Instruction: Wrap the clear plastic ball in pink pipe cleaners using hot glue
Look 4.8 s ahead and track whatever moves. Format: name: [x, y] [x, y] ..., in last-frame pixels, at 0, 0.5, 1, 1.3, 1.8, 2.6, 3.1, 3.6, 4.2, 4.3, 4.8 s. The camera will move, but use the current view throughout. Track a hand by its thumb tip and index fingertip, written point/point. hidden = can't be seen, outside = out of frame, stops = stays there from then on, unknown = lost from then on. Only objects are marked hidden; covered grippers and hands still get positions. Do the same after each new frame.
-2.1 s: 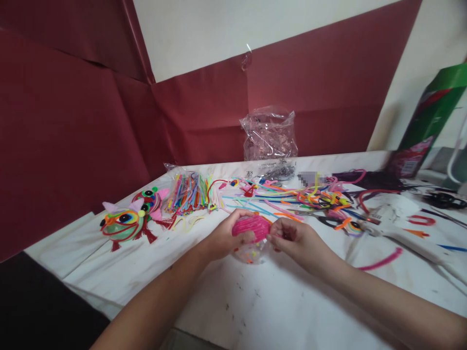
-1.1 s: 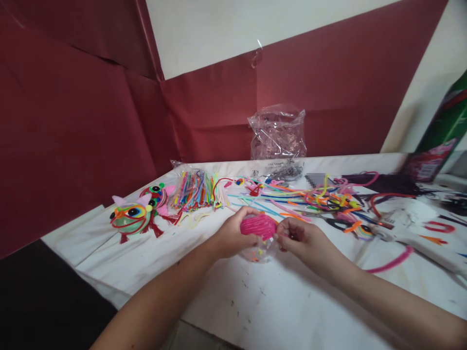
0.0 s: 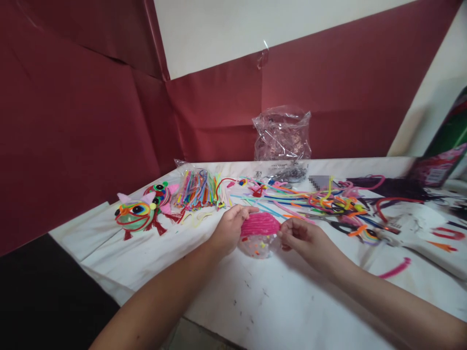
clear plastic ball partly wrapped in pink: [259, 235] [258, 234] [259, 234] [260, 235] [257, 234] [253, 229] [244, 222] [243, 220] [247, 223] [248, 223] [257, 229]
long pink pipe cleaner: [380, 276] [375, 273] [378, 274] [382, 278] [428, 314] [344, 228] [308, 210] [300, 196] [307, 193] [310, 193] [318, 194]
left hand: [250, 209]/[246, 220] [258, 227]/[252, 210] [259, 223]/[258, 214] [265, 229]/[259, 214] [264, 241]/[257, 215] [257, 231]/[251, 212] [246, 219]/[240, 205] [246, 214]/[238, 202] [247, 213]/[240, 204] [247, 213]/[240, 204] [258, 221]/[250, 209]
right hand: [276, 234]/[287, 239] [276, 231]/[287, 238] [277, 228]/[287, 237] [277, 231]/[286, 239] [275, 239]/[279, 246] [300, 219]/[298, 229] [339, 201]/[346, 211] [360, 179]/[362, 190] [370, 170]/[372, 187] [375, 167]/[373, 186] [385, 161]/[383, 184]

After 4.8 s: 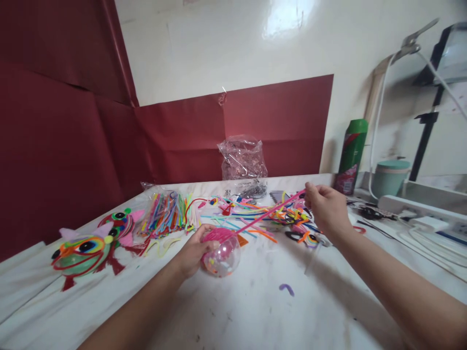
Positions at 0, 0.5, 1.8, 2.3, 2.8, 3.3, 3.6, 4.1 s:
clear plastic ball partly wrapped in pink: [220, 252] [215, 245] [214, 242] [220, 238] [213, 241] [219, 244] [221, 246] [224, 250]
long pink pipe cleaner: [269, 212] [252, 234] [245, 204] [244, 194] [254, 204] [283, 209] [279, 212] [279, 208]
left hand: [220, 244]/[214, 232] [215, 242]/[208, 229] [211, 232]/[204, 228] [213, 228]/[208, 225] [215, 243]/[206, 228] [224, 250]/[213, 229] [226, 250]/[215, 232] [214, 238]/[217, 233]
right hand: [305, 183]/[308, 200] [274, 207]/[272, 208] [297, 153]/[293, 151] [308, 130]/[306, 138] [225, 239]/[227, 242] [227, 239]/[235, 250] stops

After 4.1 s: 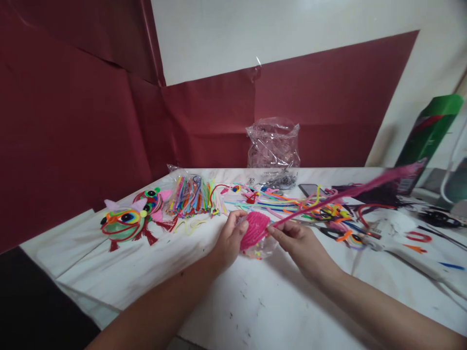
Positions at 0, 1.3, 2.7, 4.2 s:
long pink pipe cleaner: [336, 197] [311, 217] [328, 226] [313, 203]
left hand: [249, 223]/[249, 218] [264, 242]/[256, 223] [260, 241]/[251, 222] [263, 235]/[253, 224]
right hand: [267, 225]/[274, 239] [268, 223]/[273, 233] [264, 235]/[269, 241] [266, 226]/[270, 235]

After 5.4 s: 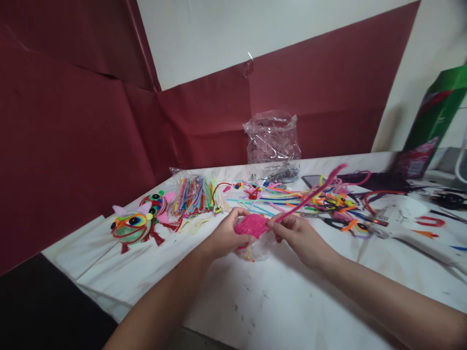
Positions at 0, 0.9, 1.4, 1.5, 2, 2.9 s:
clear plastic ball partly wrapped in pink: [252, 237] [254, 226] [246, 221] [245, 221] [245, 218] [248, 222]
long pink pipe cleaner: [307, 198] [320, 190] [348, 237] [346, 237] [245, 158] [253, 167]
left hand: [257, 242]/[250, 219] [256, 233]/[246, 209] [252, 235]/[242, 206] [253, 234]/[242, 205] [237, 207]/[236, 202] [240, 211]/[241, 207]
right hand: [265, 222]/[269, 231] [277, 209]/[282, 230] [268, 225]/[265, 229] [269, 226]/[264, 227] [314, 183]/[312, 186] unknown

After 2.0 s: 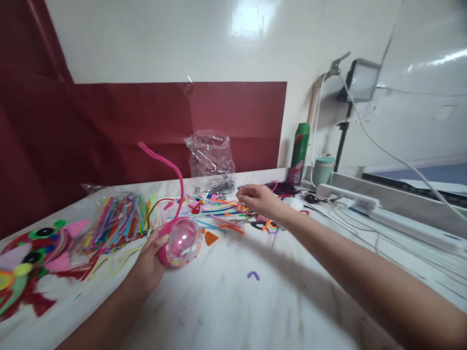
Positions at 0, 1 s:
long pink pipe cleaner: [180, 178] [189, 186]

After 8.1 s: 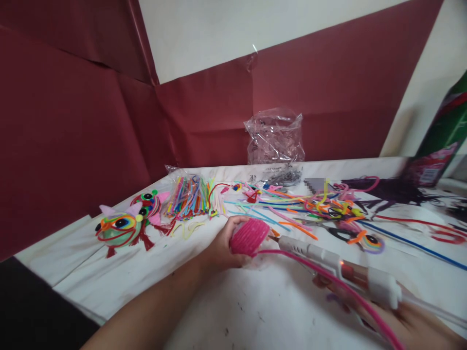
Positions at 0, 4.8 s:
long pink pipe cleaner: [332, 278] [306, 290]

